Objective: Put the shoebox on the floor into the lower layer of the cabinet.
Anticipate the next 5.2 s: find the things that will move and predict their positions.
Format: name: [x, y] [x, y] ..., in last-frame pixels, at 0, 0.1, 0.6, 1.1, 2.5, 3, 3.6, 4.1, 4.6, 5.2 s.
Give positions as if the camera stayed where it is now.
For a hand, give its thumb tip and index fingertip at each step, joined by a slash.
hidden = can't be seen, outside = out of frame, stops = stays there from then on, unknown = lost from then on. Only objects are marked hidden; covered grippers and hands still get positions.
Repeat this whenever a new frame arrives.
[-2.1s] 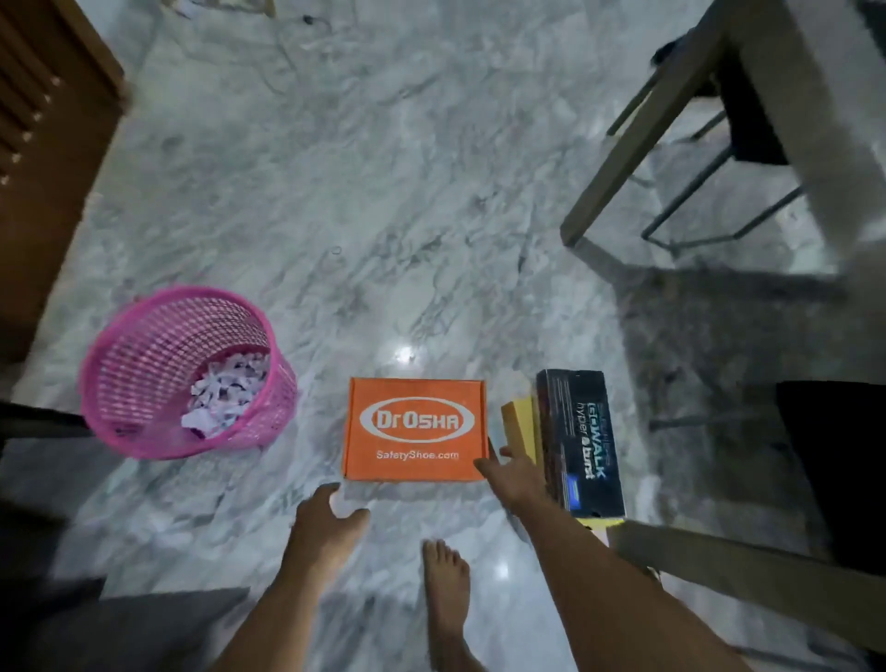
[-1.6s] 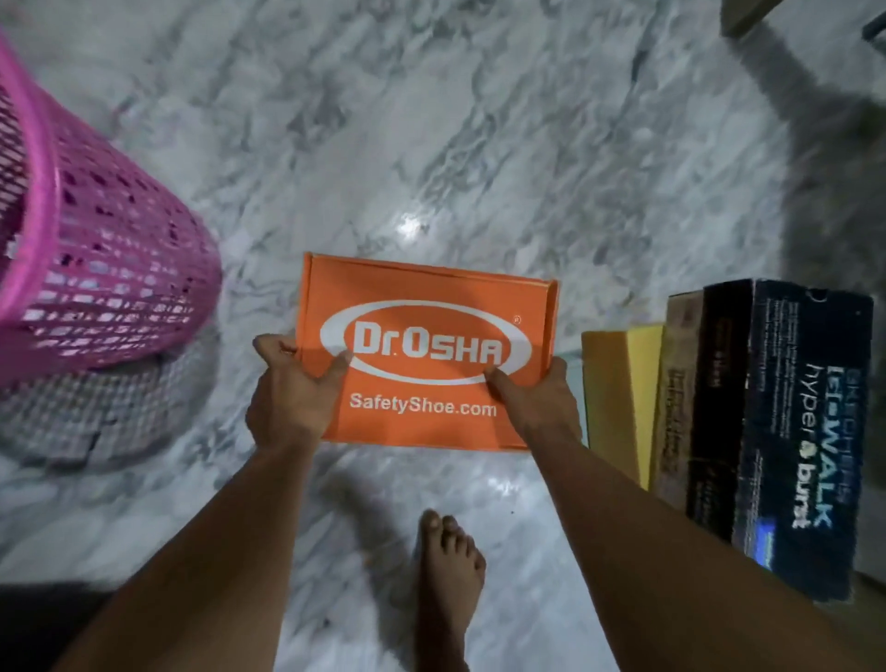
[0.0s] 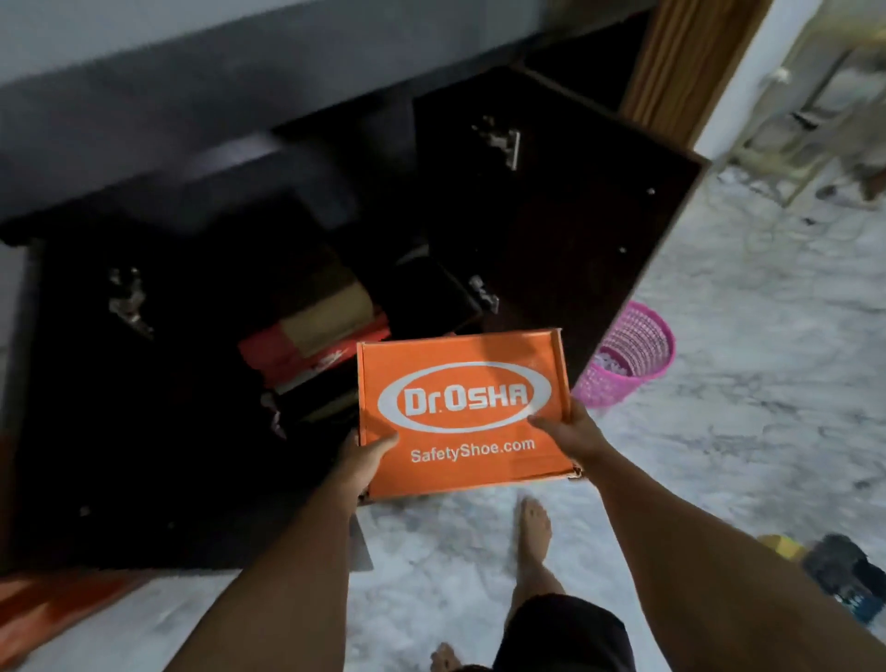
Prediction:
orange Dr. Osha shoebox: [465, 412] [440, 376] [312, 277] [281, 282] hidden hidden hidden hidden [284, 277] [284, 277]
black Skechers shoebox: [844, 575] [844, 575] [844, 575] [844, 575] [844, 575] [844, 575] [804, 586] [652, 541] [471, 412] [416, 292]
left hand: [406, 430]/[386, 425] [379, 399]/[361, 396] [267, 307]/[245, 312] [250, 288]/[242, 305] [731, 427]/[700, 413] [814, 539]/[809, 535] [816, 582]/[806, 572] [667, 527]/[655, 521] [468, 415]/[460, 409] [430, 298]/[409, 295]
right hand: [529, 425]/[537, 406] [499, 383]/[515, 369] [371, 245]/[379, 244] [340, 238]/[348, 252] [858, 517]/outside outside/[885, 610] [825, 592]/[824, 597] [674, 542]/[682, 550] [494, 430]/[500, 411] [446, 294]/[452, 285]

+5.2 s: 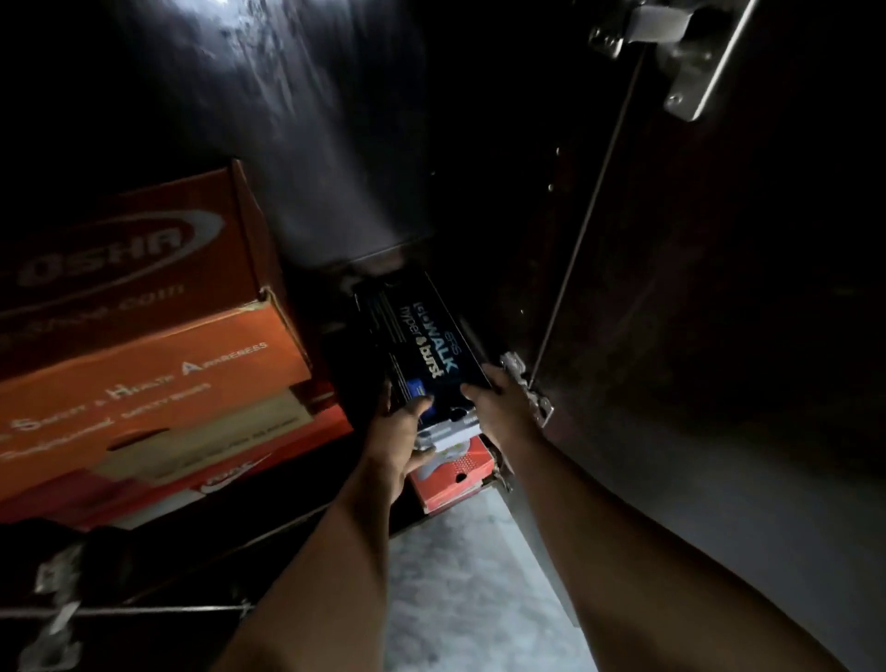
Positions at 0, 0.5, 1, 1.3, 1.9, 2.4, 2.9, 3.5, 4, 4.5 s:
yellow Lace Lynelle shoebox: outside outside outside outside outside outside outside [444, 573] [409, 272] [447, 337]
left hand: [430, 398]/[395, 379] [430, 470]/[427, 473] outside outside outside outside outside outside/[349, 533] [421, 337]/[392, 318] [483, 585]/[478, 584]
right hand: [462, 390]/[476, 370] [493, 425]/[506, 406] outside outside outside outside outside [553, 644]/[574, 597] [477, 288]/[507, 308] [601, 540]/[621, 526]

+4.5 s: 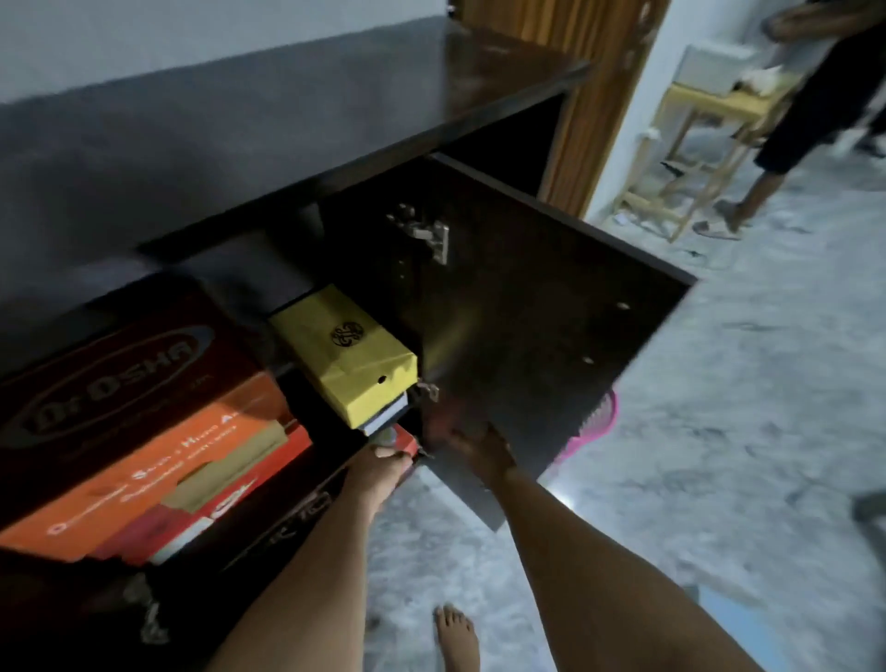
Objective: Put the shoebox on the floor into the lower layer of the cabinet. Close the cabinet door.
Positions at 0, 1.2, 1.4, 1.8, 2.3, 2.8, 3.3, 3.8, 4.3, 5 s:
light blue Veranevada shoebox: [741, 626] [747, 657] [731, 658] [690, 653] [627, 636] [424, 493] [341, 330] [328, 339] [307, 339] [307, 339]
dark cabinet door: [76, 637] [76, 637] [76, 637] [76, 637] [76, 637] [76, 637] [76, 637] [76, 637] [76, 637] outside
left hand: [411, 462]/[409, 463] [714, 647]/[692, 631] [724, 663]/[706, 652] [683, 666]/[667, 653] outside/[603, 663] [418, 558]/[406, 556] [325, 355]/[320, 358] [320, 359]/[314, 364] [269, 429]/[262, 398] outside
right hand: [451, 428]/[465, 426] [774, 666]/outside outside outside/[712, 670] [661, 660]/[658, 617] [466, 504]/[485, 471] [363, 318]/[364, 321] [360, 325]/[369, 325] [324, 380]/[344, 343] unknown

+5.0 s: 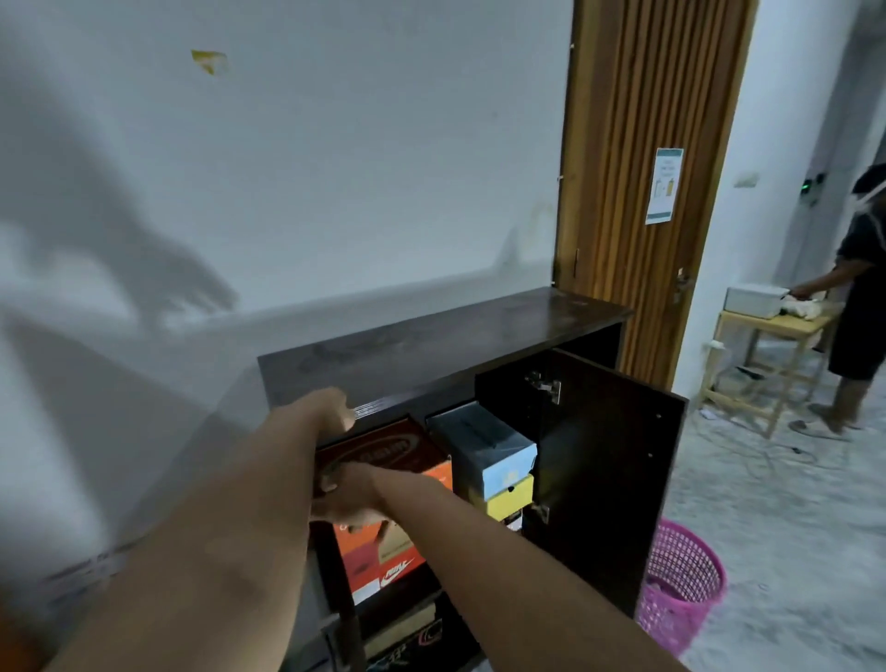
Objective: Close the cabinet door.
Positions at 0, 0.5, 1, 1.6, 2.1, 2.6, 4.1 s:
dark cabinet door: [339, 603] [381, 601] [408, 565] [390, 552] [411, 534] stops
dark cabinet door: [602, 478] [602, 478] [602, 478] [602, 478] [602, 478] [601, 492] [519, 428]
left hand: [348, 416]/[332, 408] [345, 419]/[339, 432] [358, 410]/[343, 395] [363, 400]/[353, 410] [432, 402]/[412, 363] [444, 395]/[441, 353] [433, 380]/[438, 359]
right hand: [293, 517]/[324, 499] [368, 544]/[371, 500] [413, 469]/[459, 390] [401, 437]/[451, 411] [499, 398]/[510, 384] [640, 397]/[644, 394] [470, 379]/[474, 388]

